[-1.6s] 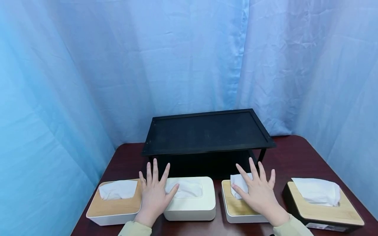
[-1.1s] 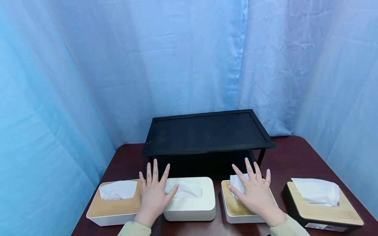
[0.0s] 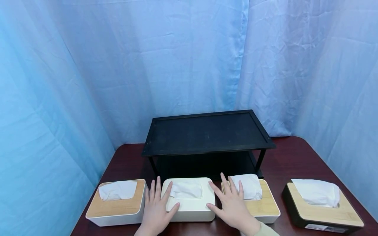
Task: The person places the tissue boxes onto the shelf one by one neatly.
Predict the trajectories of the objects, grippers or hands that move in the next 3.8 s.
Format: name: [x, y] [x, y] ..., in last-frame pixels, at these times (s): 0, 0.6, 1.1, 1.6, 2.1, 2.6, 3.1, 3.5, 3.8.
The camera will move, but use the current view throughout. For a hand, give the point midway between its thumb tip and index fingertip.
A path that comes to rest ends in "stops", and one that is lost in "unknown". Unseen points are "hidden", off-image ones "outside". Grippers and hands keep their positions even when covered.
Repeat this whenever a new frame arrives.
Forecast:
all-white tissue box: [188, 199] [188, 199] [188, 198] [187, 198] [188, 184] [188, 180] [188, 180] [186, 175] hidden
left hand: [179, 190] [181, 197] [181, 196] [181, 197] [181, 185] [182, 180] [182, 179] [180, 174] unknown

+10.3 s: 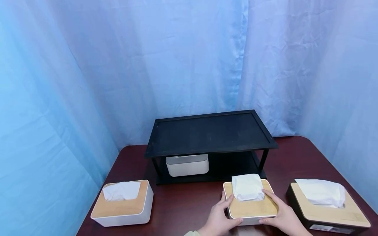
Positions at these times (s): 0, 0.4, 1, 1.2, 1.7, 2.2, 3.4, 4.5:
white tissue box with yellow bamboo lid: [250, 202] [245, 194] [236, 182] [235, 182] [236, 182] [235, 180] [234, 170] [234, 170]
left hand: [240, 205] [235, 198] [226, 185] [224, 185] [225, 184] [225, 183] [222, 172] [233, 195]
right hand: [262, 204] [257, 197] [247, 183] [245, 183] [245, 183] [248, 182] [249, 173] [243, 192]

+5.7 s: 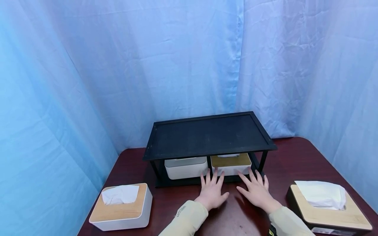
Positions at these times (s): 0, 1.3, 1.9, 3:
left hand: [229, 181] [217, 188] [187, 180] [117, 190]
right hand: [240, 179] [238, 186] [236, 188] [236, 181]

